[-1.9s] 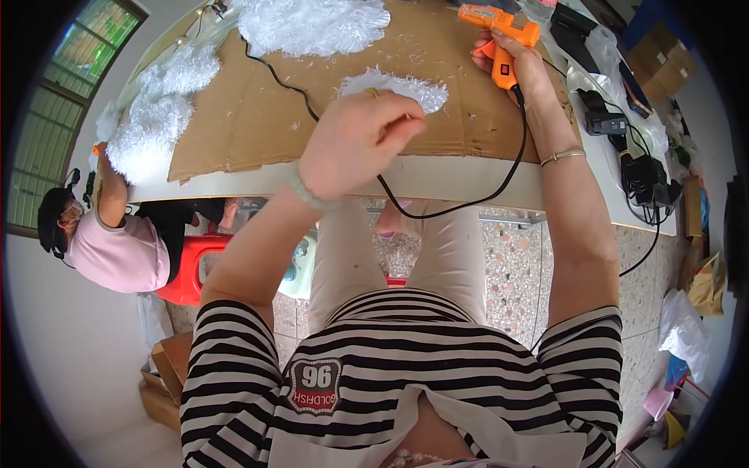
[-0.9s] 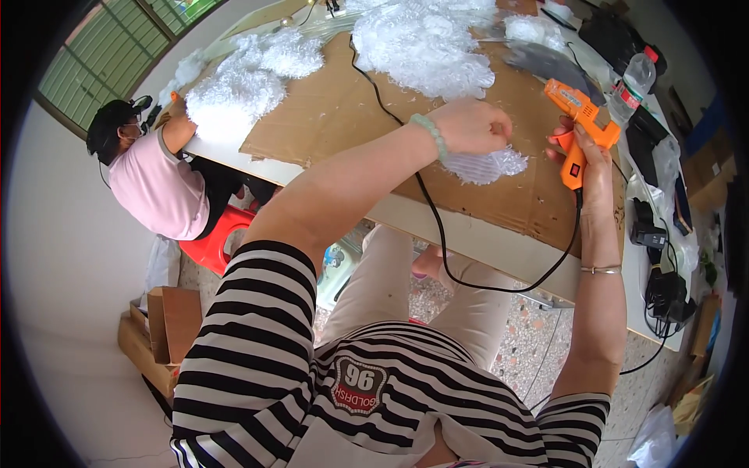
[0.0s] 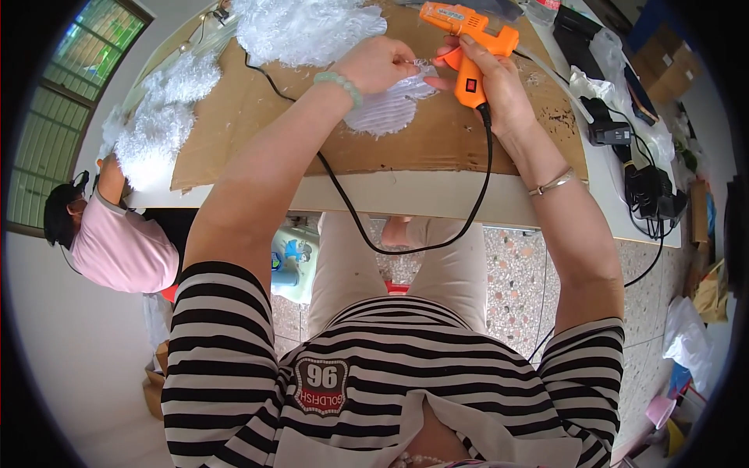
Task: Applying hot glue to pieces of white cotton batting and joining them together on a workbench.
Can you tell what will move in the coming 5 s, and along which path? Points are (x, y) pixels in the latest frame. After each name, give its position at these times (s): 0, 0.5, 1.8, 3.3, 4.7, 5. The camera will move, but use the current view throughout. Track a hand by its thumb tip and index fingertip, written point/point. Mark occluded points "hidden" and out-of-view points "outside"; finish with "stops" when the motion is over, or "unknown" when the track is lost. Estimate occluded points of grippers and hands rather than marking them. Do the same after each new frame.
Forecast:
orange hot glue gun: (470, 39) (474, 40) (433, 29) (430, 44) (445, 52) (450, 43)
white cotton batting piece: (389, 103) (397, 98) (378, 92) (364, 96) stops
left hand: (413, 67)/(408, 63) (389, 103)/(385, 91) (372, 102)/(394, 92) (328, 31)/(324, 36) outside (226, 18)/outside
right hand: (469, 39)/(450, 37) (468, 38)/(452, 41) (432, 30)/(415, 31) (421, 44)/(408, 48) (440, 49)/(423, 58) (446, 40)/(426, 47)

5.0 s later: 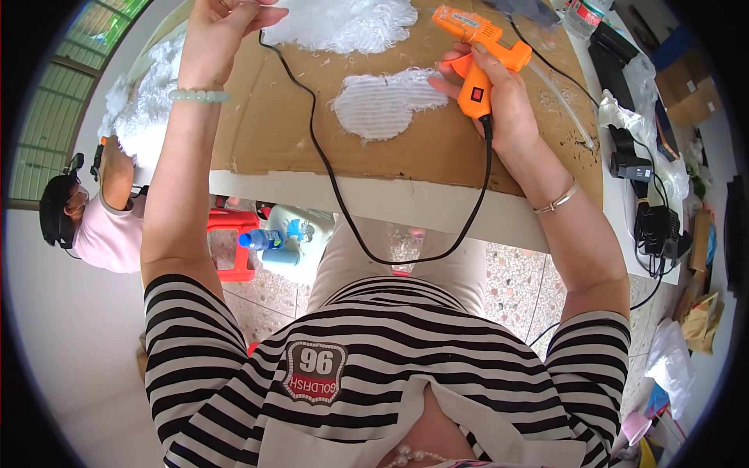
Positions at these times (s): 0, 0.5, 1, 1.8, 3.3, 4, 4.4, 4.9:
left hand: (231, 4)/outside (358, 68)/(399, 49) (394, 68)/(414, 54) (387, 127)/(395, 93) (390, 78)/(404, 80) (390, 81)/(402, 83) (387, 78)/(401, 78) (347, 94)/(362, 64)

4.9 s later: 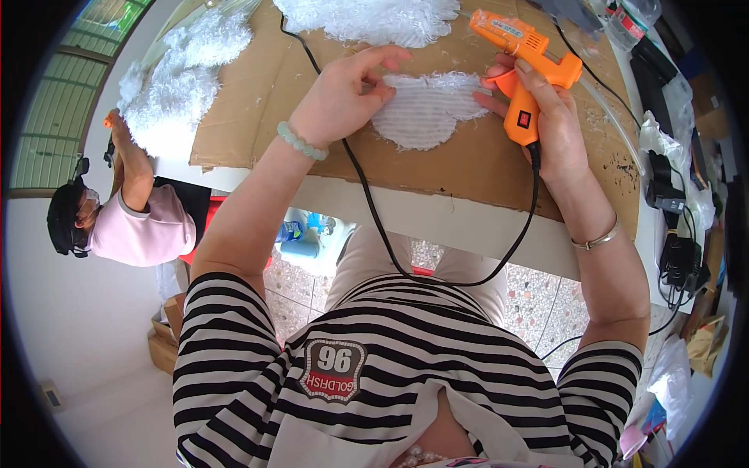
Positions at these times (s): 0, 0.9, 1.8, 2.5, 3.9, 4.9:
orange hot glue gun: (527, 62) (525, 64) (543, 53) (514, 102) (486, 83) (509, 90)
left hand: (387, 90)/(405, 59) (378, 102)/(392, 75) (425, 175)/(432, 136) (431, 172)/(429, 138) (434, 169)/(422, 145) (432, 168)/(420, 146)
right hand: (526, 63)/(500, 56) (523, 64)/(499, 61) (543, 59)/(514, 45) (512, 126)/(498, 108) (479, 107)/(485, 106) (503, 116)/(506, 104)

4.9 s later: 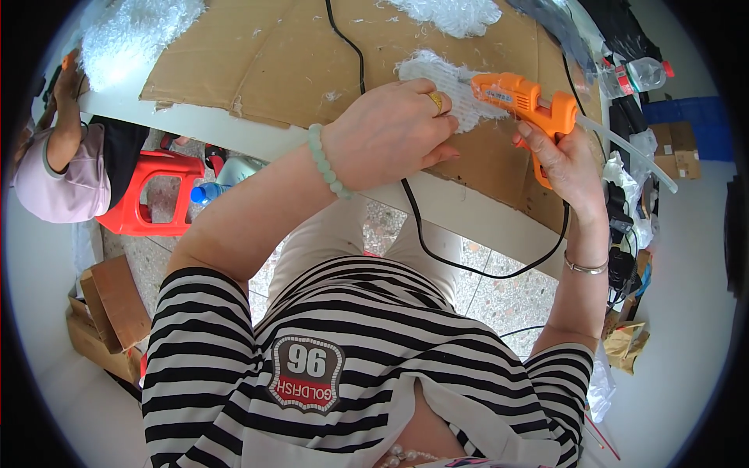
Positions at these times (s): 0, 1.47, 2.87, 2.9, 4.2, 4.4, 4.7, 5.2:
orange hot glue gun: (532, 106) (562, 125) (557, 99) (558, 97) (537, 96) (539, 97) (553, 99) (550, 99)
right hand: (524, 127)/(522, 115) (552, 140)/(551, 130) (560, 105)/(529, 96) (562, 104)/(530, 93) (545, 95)/(515, 83) (548, 94)/(518, 83) (560, 99)/(535, 84) (557, 96)/(532, 84)

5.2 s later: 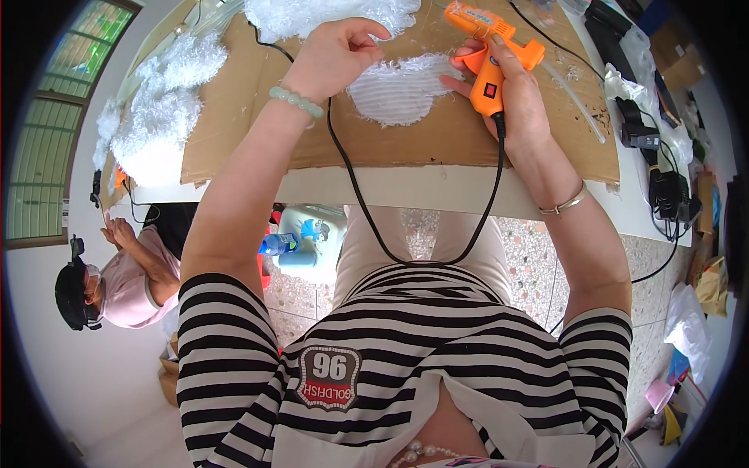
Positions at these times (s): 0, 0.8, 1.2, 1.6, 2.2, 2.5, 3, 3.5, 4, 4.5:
orange hot glue gun: (493, 46) (492, 45) (490, 27) (484, 29) (506, 32) (511, 41) (502, 31) (534, 51) (522, 52) (518, 51)
white cotton batting piece: (400, 89) (414, 93) (423, 88) (400, 92) (400, 92) (424, 94) (450, 84) (448, 80) (450, 79) (452, 70)
left hand: (377, 51)/(384, 41) (398, 74)/(416, 72) (401, 86)/(415, 79) (342, 76)/(358, 65) (350, 85)/(346, 68) (410, 110)/(414, 74) (441, 102)/(445, 82) (432, 92)/(441, 73) (434, 86)/(447, 71) (432, 74)/(444, 72)
right hand: (496, 39)/(471, 42) (495, 39)/(469, 40) (492, 20)/(465, 23) (487, 24)/(461, 27) (513, 37)/(480, 30) (513, 39)/(491, 38) (500, 26)/(482, 30) (536, 47)/(513, 42) (519, 48)/(496, 45) (515, 52)/(492, 50)

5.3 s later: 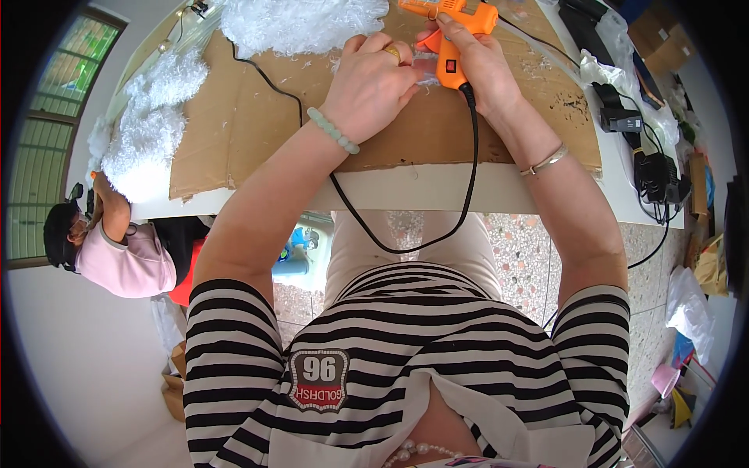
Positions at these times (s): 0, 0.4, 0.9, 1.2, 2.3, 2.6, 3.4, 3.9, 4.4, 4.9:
orange hot glue gun: (452, 23) (448, 25) (471, 21) (500, 1) (419, 49) (414, 48) (402, 53) (414, 62) (427, 58) (448, 62)
white cotton batting piece: (419, 70) (419, 74) (412, 67) (401, 66) (377, 79) stops
left hand: (408, 88)/(415, 76) (405, 85)/(414, 82) (400, 95)/(410, 92) (395, 99)/(415, 87) (363, 115)/(359, 103) (361, 115)/(362, 99) (329, 93)/(336, 86) (317, 77)/(324, 75) (330, 61)/(340, 58) (340, 60)/(352, 54)
right hand: (445, 17)/(428, 23) (438, 22)/(421, 29) (461, 10)/(440, 15) outside (413, 69)/(419, 69) (406, 66)/(416, 68) (398, 71)/(409, 74) (415, 83)/(420, 81) (427, 80)/(426, 78) (444, 76)/(437, 74)

